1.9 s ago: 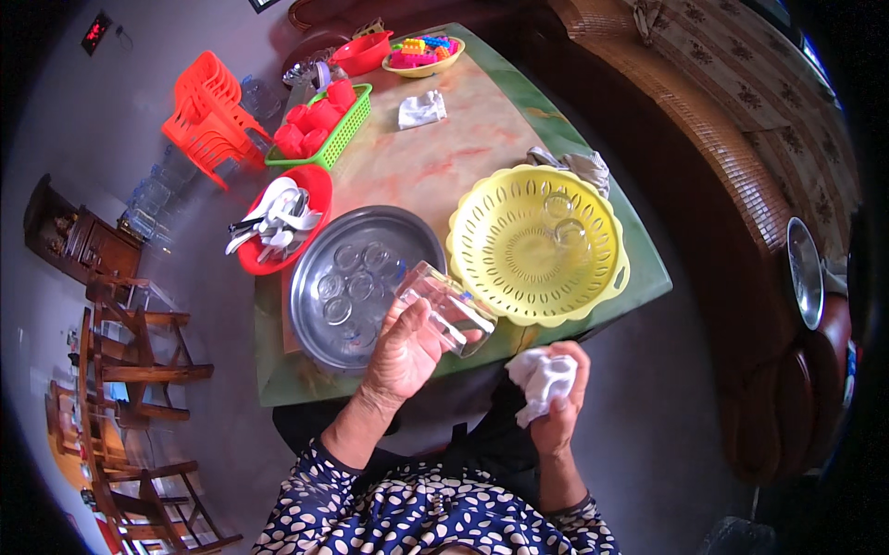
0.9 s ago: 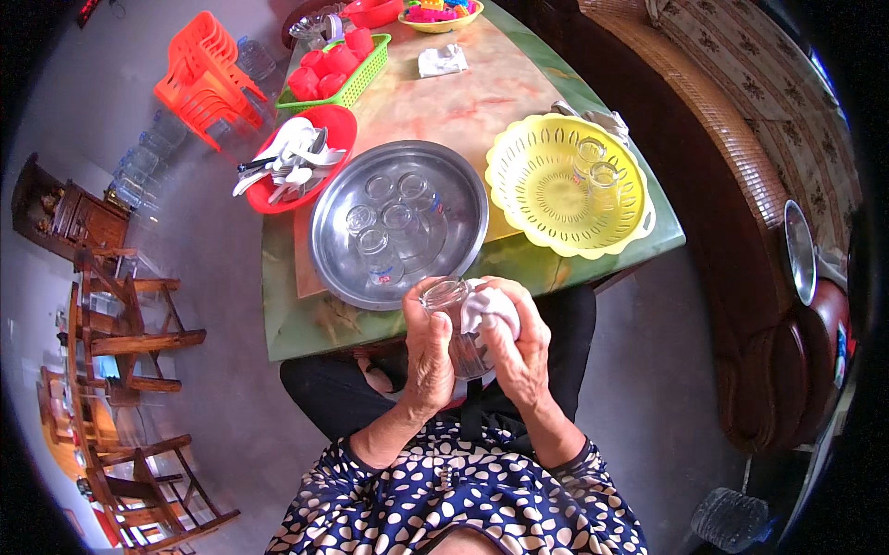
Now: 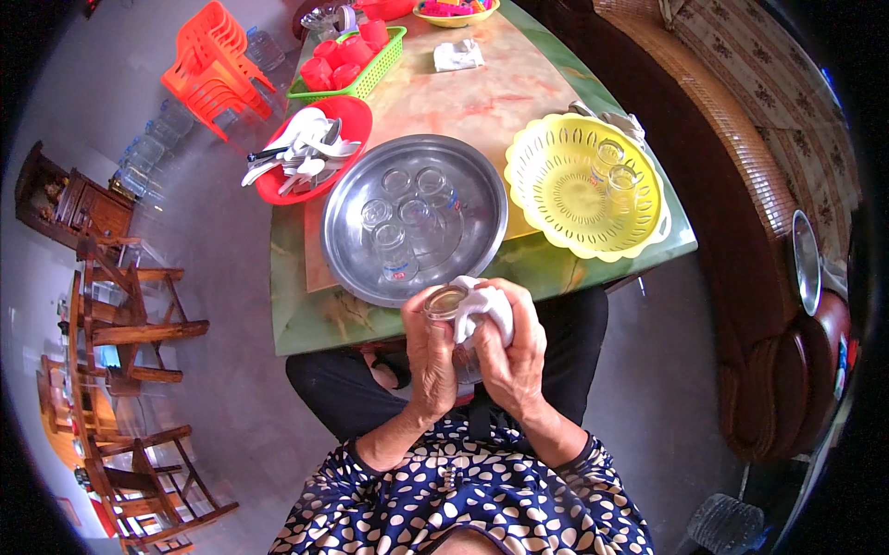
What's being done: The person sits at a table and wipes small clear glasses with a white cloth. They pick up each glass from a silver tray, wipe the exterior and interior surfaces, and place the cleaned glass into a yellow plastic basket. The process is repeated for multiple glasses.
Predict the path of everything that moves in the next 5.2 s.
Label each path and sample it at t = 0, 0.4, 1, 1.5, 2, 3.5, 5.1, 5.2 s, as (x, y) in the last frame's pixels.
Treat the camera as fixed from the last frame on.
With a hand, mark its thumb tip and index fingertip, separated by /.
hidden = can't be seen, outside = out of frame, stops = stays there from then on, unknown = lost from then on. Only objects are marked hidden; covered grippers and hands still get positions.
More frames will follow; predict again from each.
clear drinking glass: (454, 330) (442, 325) (426, 310) (429, 314) (440, 333) (426, 308) (418, 332) (418, 330)
white wiping cloth: (483, 311) (463, 353) (459, 348) (480, 322) (474, 326) (432, 360) (459, 344) (443, 358)
left hand: (433, 320)/(440, 286) (430, 321)/(429, 283) (388, 303)/(406, 277) (382, 297)/(410, 273) (404, 322)/(432, 288) (414, 307)/(420, 296) (381, 310)/(419, 290) (386, 314)/(420, 295)
right hand: (480, 321)/(487, 287) (448, 361)/(466, 315) (452, 361)/(460, 312) (473, 325)/(469, 300) (462, 338)/(471, 292) (428, 379)/(422, 348) (452, 358)/(452, 312) (439, 370)/(440, 325)

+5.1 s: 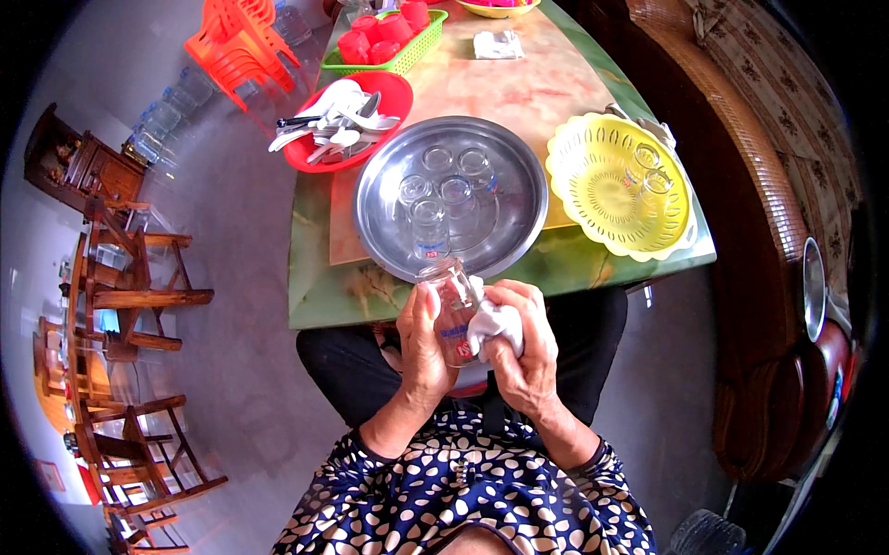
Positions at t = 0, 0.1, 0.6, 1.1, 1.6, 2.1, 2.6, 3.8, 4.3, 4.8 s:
clear drinking glass: (451, 312) (452, 310) (471, 328) (456, 316) (446, 320) (450, 321) (446, 306) (466, 334) (477, 329) (470, 312)
white wiping cloth: (495, 327) (478, 341) (498, 282) (474, 329) (476, 306) (485, 300) (508, 303) (506, 314) (522, 323) (526, 317)
left hand: (416, 286)/(455, 270) (422, 291)/(455, 275) (443, 305)/(466, 275) (419, 292)/(456, 278) (422, 290)/(443, 275) (419, 295)/(442, 278) (388, 280)/(435, 263) (454, 315)/(451, 273) (499, 355)/(482, 294) (455, 329)/(469, 321)
right hand: (485, 342)/(491, 294) (472, 353)/(481, 305) (493, 297)/(488, 265) (470, 347)/(477, 295) (467, 328)/(477, 278) (479, 317)/(481, 274) (499, 326)/(509, 284) (508, 303)/(495, 284) (489, 337)/(500, 296) (505, 326)/(522, 289)

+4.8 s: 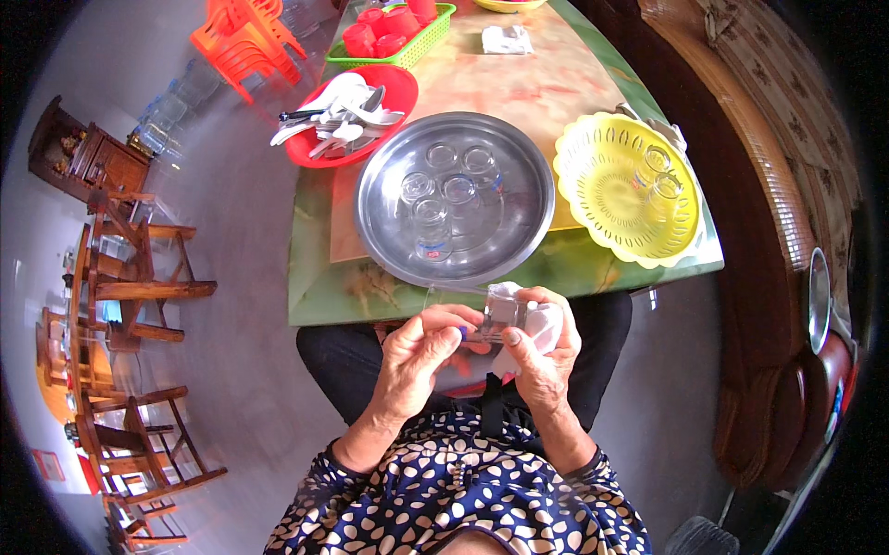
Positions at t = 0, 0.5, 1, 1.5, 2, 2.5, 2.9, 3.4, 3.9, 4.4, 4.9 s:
clear drinking glass: (469, 316) (467, 321) (473, 329) (473, 344) (471, 334) (473, 337) (475, 333) (474, 352) (467, 352) (459, 356) (453, 361)
white wiping cloth: (528, 323) (498, 338) (511, 337) (503, 341) (498, 346) (528, 327) (525, 352) (520, 341) (495, 373) (488, 346) (478, 360)
left hand: (454, 334)/(468, 326) (477, 353)/(483, 343) (484, 366)/(488, 355) (496, 386)/(501, 363) (488, 374)/(487, 359) (480, 373)/(481, 361) (476, 367)/(479, 345) (475, 382)/(471, 376) (478, 387)/(471, 376) (474, 387)/(465, 382) (472, 393)/(471, 377)
right hand: (505, 332)/(525, 293) (496, 363)/(498, 307) (501, 340)/(511, 307) (494, 345)/(491, 314) (493, 361)/(495, 323) (521, 323)/(527, 297) (517, 361)/(525, 331) (514, 344)/(511, 319) (480, 386)/(481, 345) (481, 350)/(478, 317) (471, 370)/(462, 330)

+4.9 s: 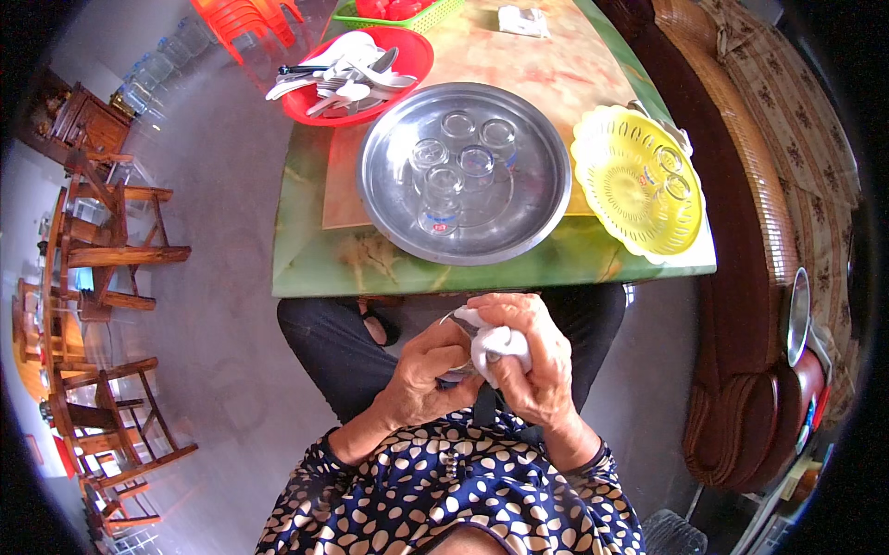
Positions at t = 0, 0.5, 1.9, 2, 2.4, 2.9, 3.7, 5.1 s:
clear drinking glass: (461, 344) (469, 332) (452, 327) (447, 325) (454, 340) (456, 339) (453, 335) (436, 310)
white wiping cloth: (497, 345) (518, 333) (500, 350) (493, 351) (483, 338) (484, 348) (496, 328) (497, 333)
left hand: (479, 379)/(480, 362) (467, 351)/(465, 318) (468, 363)/(457, 301) (469, 367)/(454, 304) (470, 342)/(457, 313) (477, 344)/(463, 313) (456, 320)/(450, 277) (412, 280)/(418, 285)
right hand: (487, 355)/(484, 312) (521, 329)/(513, 300) (491, 334)/(481, 331) (484, 336)/(475, 334) (468, 336)/(480, 324) (466, 338)/(465, 334) (484, 329)/(494, 308) (494, 325)/(492, 309)

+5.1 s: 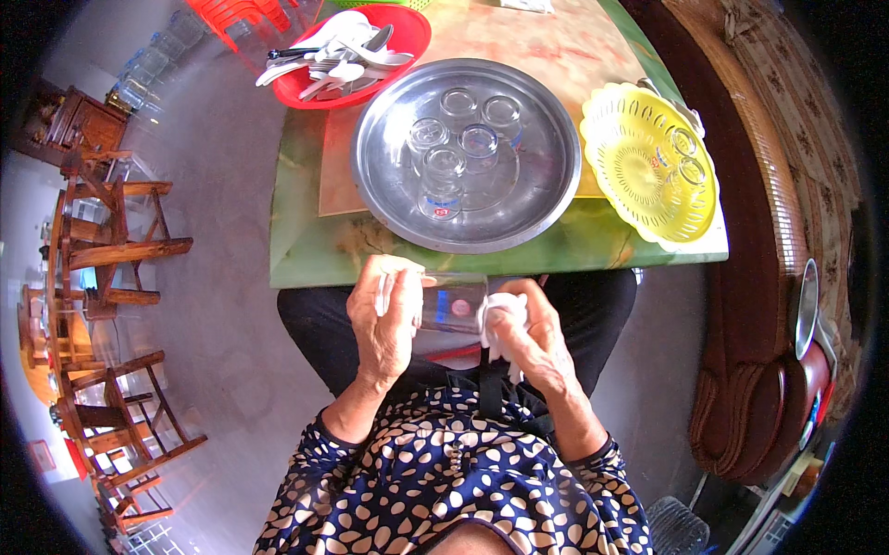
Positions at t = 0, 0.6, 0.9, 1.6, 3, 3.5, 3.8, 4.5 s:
clear drinking glass: (438, 301) (449, 325) (451, 324) (454, 325) (466, 317) (485, 357) (452, 302) (425, 275)
white wiping cloth: (503, 323) (491, 343) (505, 341) (519, 356) (510, 329) (508, 318) (490, 329) (461, 295)
left hand: (411, 270)/(418, 274) (421, 299)/(430, 289) (431, 299)/(435, 292) (427, 313)/(427, 292) (480, 329)/(450, 291) (480, 363)/(468, 320) (411, 297)/(425, 276) (421, 296)/(428, 257)
right hand: (500, 316)/(497, 298) (484, 377)/(464, 341) (487, 371)/(483, 340) (545, 362)/(504, 338) (490, 350)/(497, 324) (498, 309)/(487, 301) (512, 294)/(497, 265) (448, 322)/(462, 273)

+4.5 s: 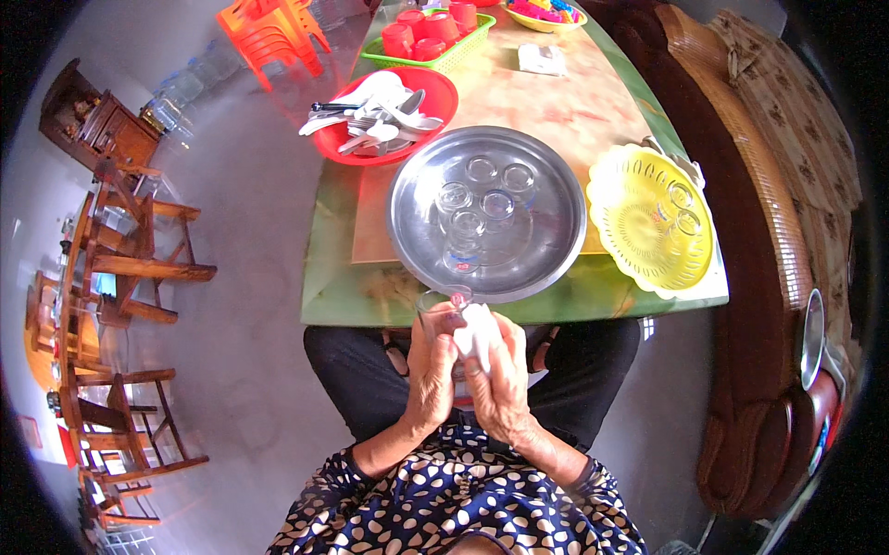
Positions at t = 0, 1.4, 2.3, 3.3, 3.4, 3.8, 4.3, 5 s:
clear drinking glass: (446, 319) (441, 319) (474, 334) (422, 309) (421, 311) (420, 326) (417, 319) (422, 310)
white wiping cloth: (476, 337) (464, 395) (507, 324) (440, 317) (431, 313) (434, 307) (452, 355) (434, 330)
left hand: (442, 336)/(449, 304) (453, 328)/(444, 290) (481, 359)/(471, 296) (409, 325)/(414, 274) (406, 316)/(421, 276) (396, 336)/(422, 281) (367, 310)/(421, 275) (415, 308)/(424, 285)
right hand: (464, 360)/(478, 318) (459, 397)/(453, 386) (507, 330)/(509, 291) (445, 340)/(450, 289) (443, 354)/(433, 313) (437, 311)/(432, 265) (443, 328)/(434, 315) (437, 359)/(432, 315)

